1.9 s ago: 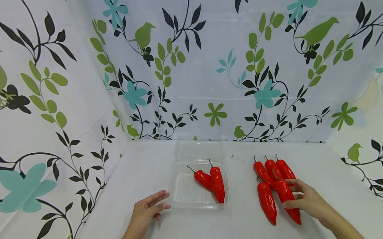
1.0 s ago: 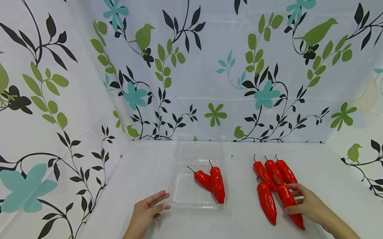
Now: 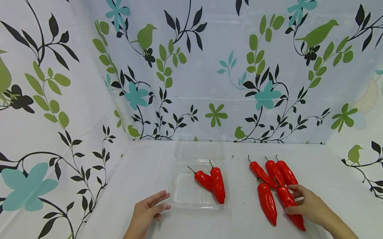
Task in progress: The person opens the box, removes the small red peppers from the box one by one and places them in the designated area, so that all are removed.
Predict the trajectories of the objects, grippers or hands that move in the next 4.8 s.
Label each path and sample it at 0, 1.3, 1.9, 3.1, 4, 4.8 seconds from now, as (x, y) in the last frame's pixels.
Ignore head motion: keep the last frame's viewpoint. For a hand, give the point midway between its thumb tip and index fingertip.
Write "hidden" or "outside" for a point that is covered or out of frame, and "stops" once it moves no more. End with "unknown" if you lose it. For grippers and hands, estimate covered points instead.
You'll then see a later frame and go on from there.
red pepper: (218, 184) (218, 184) (218, 184) (211, 185) (207, 186) (209, 184)
right hand: (281, 197) (232, 171) (210, 173) (204, 180) (198, 182) (201, 175)

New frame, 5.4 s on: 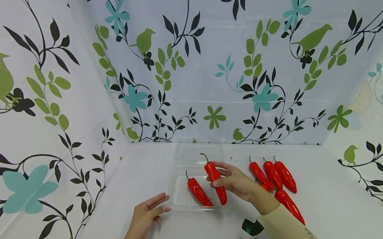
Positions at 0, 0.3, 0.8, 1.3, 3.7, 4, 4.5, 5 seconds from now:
red pepper: (217, 183) (230, 179) (257, 172) (279, 175) hidden (304, 212) stops
right hand: (210, 171) (223, 167) (248, 162) (271, 166) unknown

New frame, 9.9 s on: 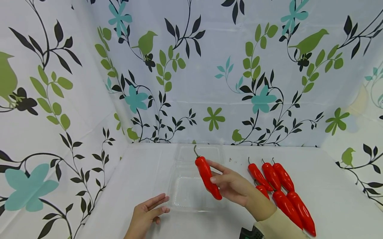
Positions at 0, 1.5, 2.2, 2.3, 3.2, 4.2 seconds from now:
red pepper: (208, 178) (273, 175) (298, 180) (301, 181) (302, 190) (301, 191)
right hand: (206, 168) (268, 165) (293, 169) (295, 170) (297, 182) (300, 177)

